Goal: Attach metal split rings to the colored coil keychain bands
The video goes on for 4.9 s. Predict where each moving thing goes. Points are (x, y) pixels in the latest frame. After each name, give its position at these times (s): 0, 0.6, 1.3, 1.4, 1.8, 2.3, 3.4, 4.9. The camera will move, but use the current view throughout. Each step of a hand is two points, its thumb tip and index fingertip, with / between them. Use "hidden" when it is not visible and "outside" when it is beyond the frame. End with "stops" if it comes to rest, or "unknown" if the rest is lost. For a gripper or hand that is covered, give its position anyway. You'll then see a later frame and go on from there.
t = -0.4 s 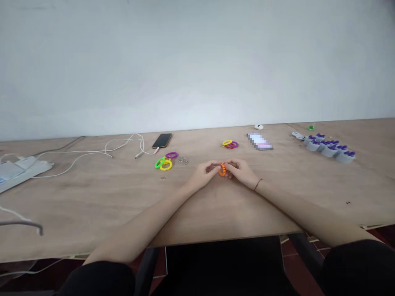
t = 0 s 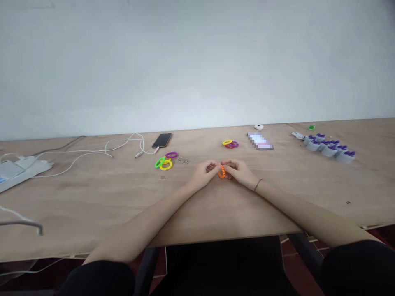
right hand: (223, 166)/(221, 166) (224, 169)/(220, 168) (223, 171)/(221, 171) (224, 171)/(222, 171) (224, 172)/(221, 172) (225, 171)/(224, 172) stops

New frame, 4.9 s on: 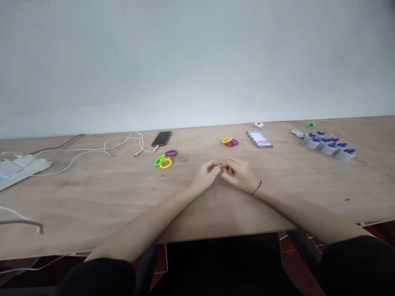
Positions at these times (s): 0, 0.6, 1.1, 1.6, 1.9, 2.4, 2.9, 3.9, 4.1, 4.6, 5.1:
orange coil keychain band: (225, 171) (226, 175) (229, 176) (225, 173) (221, 167) (222, 166) (223, 168) (224, 163) stops
right hand: (225, 170)/(223, 172) (225, 161)/(222, 166) (222, 164)/(225, 171) (223, 166)/(223, 168) (222, 168)/(221, 167) (222, 167)/(219, 167) (223, 167)/(222, 167) (222, 166)/(220, 166) (223, 167)/(220, 167) (223, 164)/(220, 162) (226, 164)/(220, 165)

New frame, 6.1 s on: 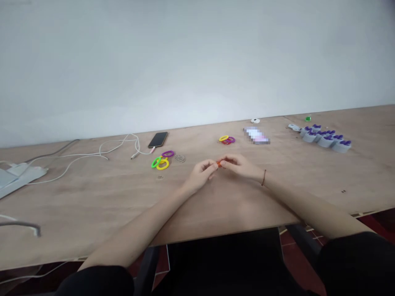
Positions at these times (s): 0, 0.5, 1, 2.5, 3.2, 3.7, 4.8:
orange coil keychain band: (220, 164) (225, 174) (219, 172) (218, 164) (215, 161) (214, 163) (215, 166)
left hand: (217, 165)/(216, 171) (218, 164)/(214, 171) (216, 162)/(215, 168) (216, 163)/(216, 160) (217, 165)/(215, 161) (216, 165)/(218, 160) (218, 168)/(221, 164)
right hand: (221, 163)/(216, 165) (220, 166)/(224, 175) (220, 164)/(218, 161) (222, 159)/(221, 159) (220, 161)/(220, 159) (222, 163)/(219, 162) (223, 162)/(221, 166)

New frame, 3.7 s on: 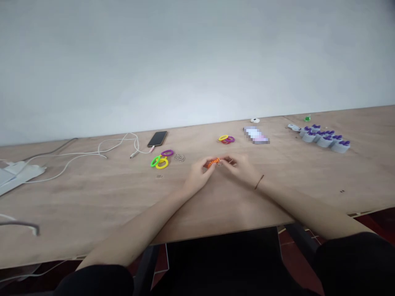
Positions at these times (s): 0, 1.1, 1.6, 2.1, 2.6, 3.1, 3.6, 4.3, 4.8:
orange coil keychain band: (214, 162) (214, 165) (215, 164) (216, 166) (213, 164) (218, 170) (215, 172) (217, 163) (222, 168)
left hand: (216, 165)/(218, 159) (217, 167)/(220, 163) (216, 167)/(219, 161) (216, 169)/(221, 165) (216, 166)/(219, 164) (219, 167)/(223, 168) (216, 165)/(217, 172) (219, 166)/(221, 165) (221, 167)/(220, 168)

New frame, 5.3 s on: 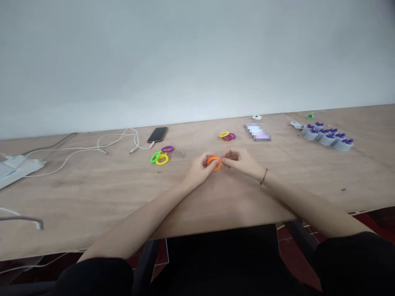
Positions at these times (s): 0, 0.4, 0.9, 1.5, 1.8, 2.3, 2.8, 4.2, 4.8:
orange coil keychain band: (214, 163) (218, 165) (220, 164) (219, 162) (217, 162) (216, 165) (215, 167) (218, 163) (222, 167)
left hand: (218, 161)/(217, 158) (220, 164)/(217, 161) (221, 164)/(220, 160) (217, 161)/(216, 161) (217, 160)/(218, 158) (216, 160)/(218, 158) (216, 159)/(218, 161) (215, 165)/(217, 160) (216, 163)/(216, 169)
right hand: (221, 161)/(221, 161) (223, 157)/(226, 159) (222, 157)/(225, 159) (220, 161)/(217, 161) (220, 162)/(216, 161) (222, 165)/(217, 165) (221, 167)/(216, 167) (221, 169)/(217, 166) (222, 164)/(219, 165)

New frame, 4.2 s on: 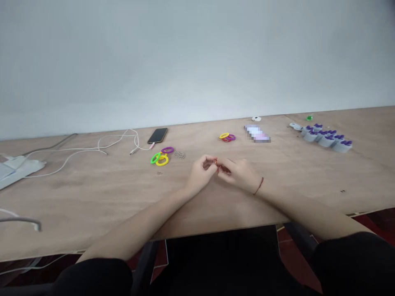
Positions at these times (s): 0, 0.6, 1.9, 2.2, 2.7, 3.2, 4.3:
orange coil keychain band: (218, 164) (222, 168) (224, 168) (222, 165) (221, 162) (223, 168) (223, 169)
left hand: (215, 166)/(217, 161) (216, 164)/(216, 170) (216, 167)/(213, 172) (216, 165)/(213, 170) (215, 163)/(214, 168) (215, 161)/(215, 158) (217, 166)/(219, 164)
right hand: (221, 170)/(218, 167) (222, 165)/(220, 166) (219, 162)/(222, 165) (219, 162)/(220, 160) (218, 164)/(217, 163) (218, 163)/(216, 164) (223, 162)/(221, 165)

